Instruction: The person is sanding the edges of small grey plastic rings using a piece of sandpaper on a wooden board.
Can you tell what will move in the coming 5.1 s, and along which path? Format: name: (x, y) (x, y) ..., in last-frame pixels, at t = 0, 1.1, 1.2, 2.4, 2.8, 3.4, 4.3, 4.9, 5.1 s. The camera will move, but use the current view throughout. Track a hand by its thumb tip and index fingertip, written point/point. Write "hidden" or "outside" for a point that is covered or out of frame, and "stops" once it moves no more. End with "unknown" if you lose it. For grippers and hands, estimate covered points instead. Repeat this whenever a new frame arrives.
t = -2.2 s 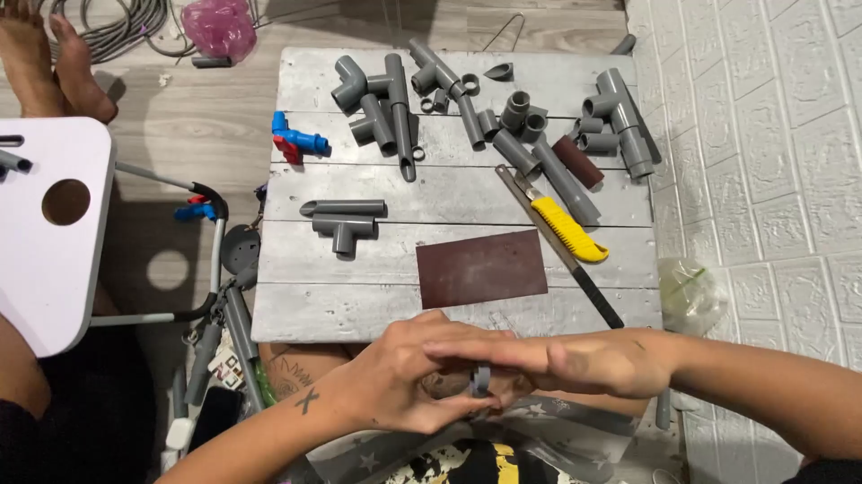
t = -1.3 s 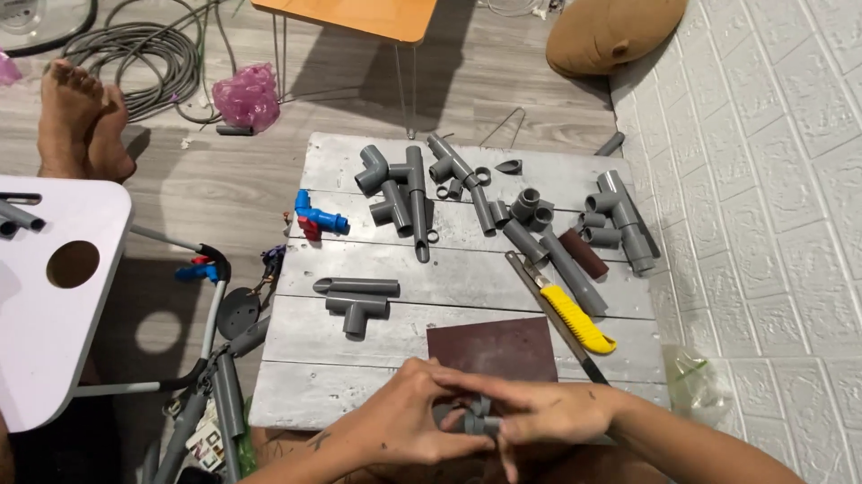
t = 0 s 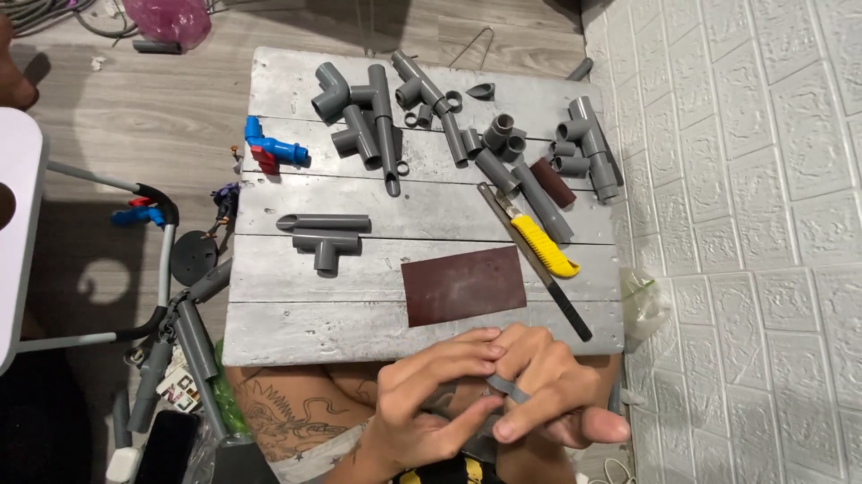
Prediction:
grey plastic double ring: (506, 389) (467, 360) (463, 355) (502, 386) (479, 207) (468, 201) (450, 193) (451, 218) (451, 228)
left hand: (500, 404)/(490, 371) (469, 380)/(469, 330) (466, 376)/(469, 327) (505, 412)/(503, 383) (429, 283)/(412, 302) (461, 199)/(467, 167) (438, 211)/(452, 174) (450, 241)/(459, 210) (451, 249)/(456, 223)
right hand: (629, 429)/(501, 443) (470, 354)/(420, 324) (467, 354)/(419, 322) (494, 405)/(460, 358) (521, 172)/(457, 152) (498, 166)/(480, 119) (501, 162)/(441, 128) (484, 228)/(442, 158) (481, 239)/(450, 161)

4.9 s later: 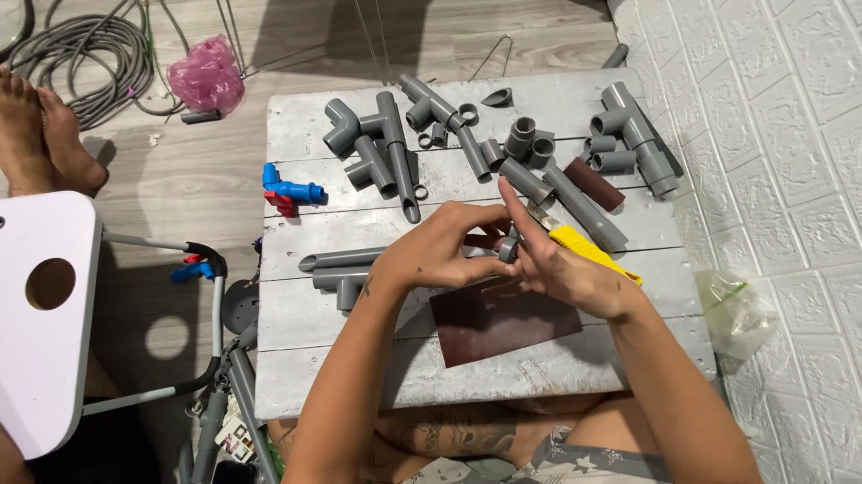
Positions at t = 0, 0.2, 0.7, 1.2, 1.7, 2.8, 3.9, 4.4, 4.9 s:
grey plastic double ring: (509, 246) (510, 257) (559, 235) (560, 219) (561, 199) (567, 225) (669, 203) (672, 243) (577, 326)
brown sandpaper roll: (594, 186) (594, 186) (594, 186) (594, 186) (594, 186) (594, 186) (597, 188) (605, 224) (539, 299)
left hand: (511, 269)/(517, 236) (513, 277)/(515, 250) (491, 202)/(485, 151) (555, 250)/(550, 197) (548, 236)/(541, 229) (519, 236)/(533, 196) (500, 361)/(499, 326) (496, 359)/(482, 315) (500, 342)/(487, 308)
right hand: (545, 257)/(493, 185) (543, 270)/(501, 186) (562, 223)/(554, 168) (584, 194)/(595, 141) (549, 205)/(572, 135) (612, 196)/(563, 147) (615, 214)/(613, 198) (614, 244)/(620, 219) (531, 315)/(520, 298)

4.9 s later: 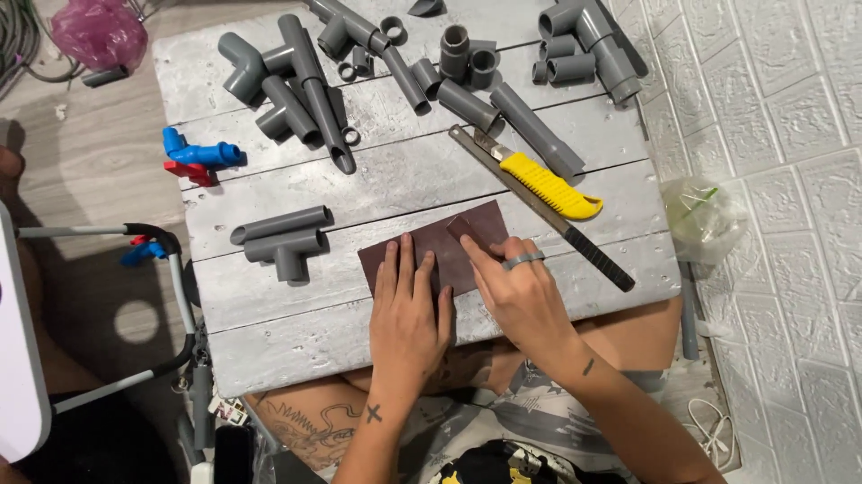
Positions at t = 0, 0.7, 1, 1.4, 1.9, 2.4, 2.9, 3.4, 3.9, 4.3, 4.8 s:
grey plastic double ring: (523, 259) (686, 231) (675, 241) (632, 161) (489, 256) (510, 257) (507, 247) (488, 277) (503, 265) (494, 279) (516, 257)
small grey plastic ring: (350, 136) (404, 194) (429, 220) (463, 257) (449, 260) (466, 264) (464, 259) (447, 285) (456, 264) (448, 283) (468, 261)
brown sandpaper roll: (473, 239) (607, 206) (597, 223) (553, 153) (522, 104) stops
brown sandpaper sheet: (435, 255) (445, 264) (445, 264) (445, 264) (438, 267) (435, 268) (432, 272) (441, 274) stops
left hand: (448, 286)/(430, 253) (355, 157)/(360, 144) (368, 149)/(383, 130) (459, 274)/(466, 246) (418, 287)/(405, 257) (416, 295)/(399, 260) (412, 298)/(394, 264) (420, 297)/(409, 264) stops
right hand: (475, 255)/(460, 239) (603, 223)/(619, 196) (593, 235)/(604, 212) (550, 168)/(558, 142) (448, 270)/(436, 267) (479, 289)/(459, 273) (479, 276)/(463, 264) (449, 294)/(444, 294) (461, 275)/(453, 275) (454, 288)/(447, 291) (478, 265)/(466, 267)

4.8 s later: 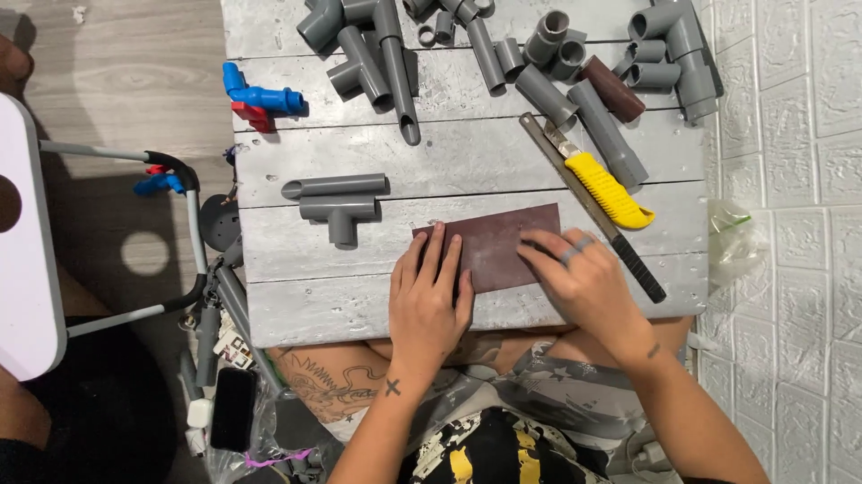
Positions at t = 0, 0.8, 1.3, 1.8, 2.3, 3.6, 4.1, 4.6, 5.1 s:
grey plastic double ring: (575, 249) (557, 270) (567, 243) (573, 256) (553, 143) (536, 252) (568, 253) (550, 255) (527, 257)
small grey plastic ring: (527, 245) (509, 266) (524, 237) (532, 253) (506, 155) (523, 149) stops
grey pipe with slanted tip: (334, 186) (334, 186) (334, 186) (334, 186) (334, 186) (506, 261) (538, 260) (479, 147) (473, 120)
brown sandpaper sheet: (488, 250) (486, 251) (486, 250) (485, 251) (478, 252) (481, 249) (480, 242) (482, 251) (469, 237)
left hand: (465, 269)/(458, 235) (464, 268)/(456, 234) (461, 268)/(457, 234) (459, 266)/(456, 234) (456, 263)/(451, 232) (453, 265)/(449, 231) (457, 261)/(451, 225) (457, 263)/(453, 228) (482, 290)/(459, 201)
right hand: (533, 249)/(519, 248) (513, 274)/(503, 271) (522, 243)/(510, 240) (527, 252)/(516, 253) (510, 150)/(511, 155) (485, 258)/(489, 250) (511, 263)/(517, 252) (470, 192)/(494, 141) (643, 229)/(542, 158)

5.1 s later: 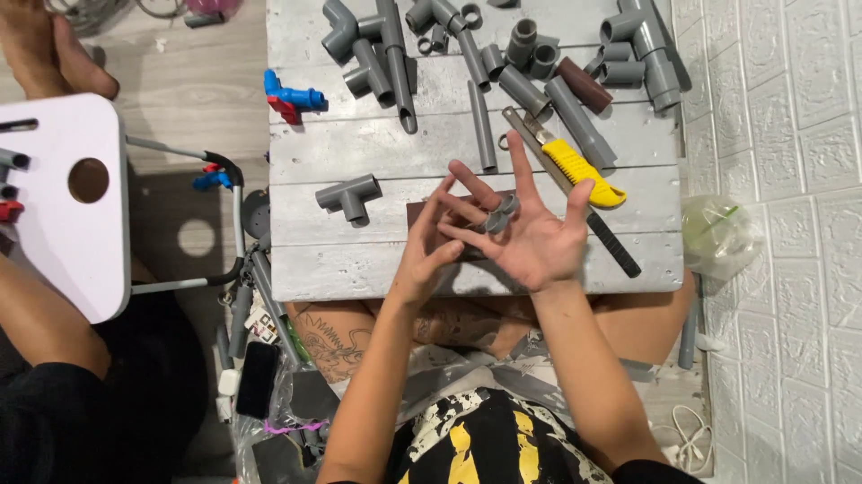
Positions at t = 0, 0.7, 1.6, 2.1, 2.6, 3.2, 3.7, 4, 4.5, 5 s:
grey plastic double ring: (500, 216) (469, 146) (478, 223) (493, 223) (449, 238) (498, 280) (517, 280) (532, 274) hidden hidden
grey pipe with slanted tip: (482, 126) (482, 126) (482, 126) (482, 126) (482, 126) (482, 126) (482, 126) (482, 126) (482, 126) (487, 178)
brown sandpaper sheet: (465, 231) (465, 231) (465, 231) (465, 231) (465, 231) (465, 231) (465, 231) (465, 231) (471, 207) (478, 209)
left hand: (461, 244)/(447, 176) (461, 142)/(467, 155) (489, 247)/(501, 196) (489, 289)/(506, 231) (418, 273)/(413, 212) (465, 300)/(466, 262) (498, 301)/(485, 288) (525, 299)/(514, 273) (463, 213)/(458, 179) (457, 211)/(447, 175)
right hand: (593, 184)/(511, 132) (555, 147)/(495, 73) (611, 203)/(555, 121) (609, 199)/(565, 97) (534, 273)/(438, 161) (474, 290)/(436, 246) (512, 289)/(461, 247) (526, 290)/(484, 226) (467, 129)/(474, 102) (486, 197)/(493, 176)

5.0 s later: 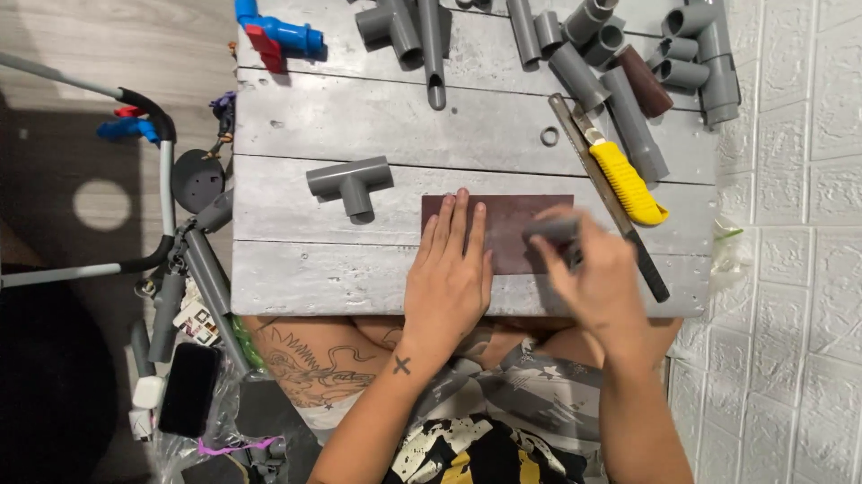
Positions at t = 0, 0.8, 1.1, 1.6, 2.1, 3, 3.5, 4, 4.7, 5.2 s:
grey plastic double ring: hidden hidden hidden hidden hidden hidden (594, 245) (585, 250) (570, 260) (569, 279)
grey pipe with slanted tip: (552, 230) (558, 249) (562, 247) (561, 236) (551, 252) (557, 264) (590, 252) (585, 133) stops
brown sandpaper sheet: (497, 235) (498, 231) (500, 232) (503, 234) (505, 235) (505, 233) (507, 235) (509, 240) (519, 253) (519, 253)
left hand: (486, 247)/(479, 202) (492, 248)/(486, 200) (491, 250)/(485, 202) (493, 250)/(487, 204) (493, 250)/(485, 204) (491, 249)/(485, 203) (490, 251)/(486, 205) (488, 252)/(483, 211) (579, 290)/(551, 261) (553, 295)/(544, 272)
right hand: (531, 240)/(544, 217) (530, 254)/(541, 232) (528, 249)/(541, 228) (524, 238)/(535, 222) (514, 253)/(525, 233) (511, 263)/(521, 239) (526, 248)/(544, 229) (565, 197)/(588, 125) (681, 273)/(616, 194) (698, 331)/(618, 233)

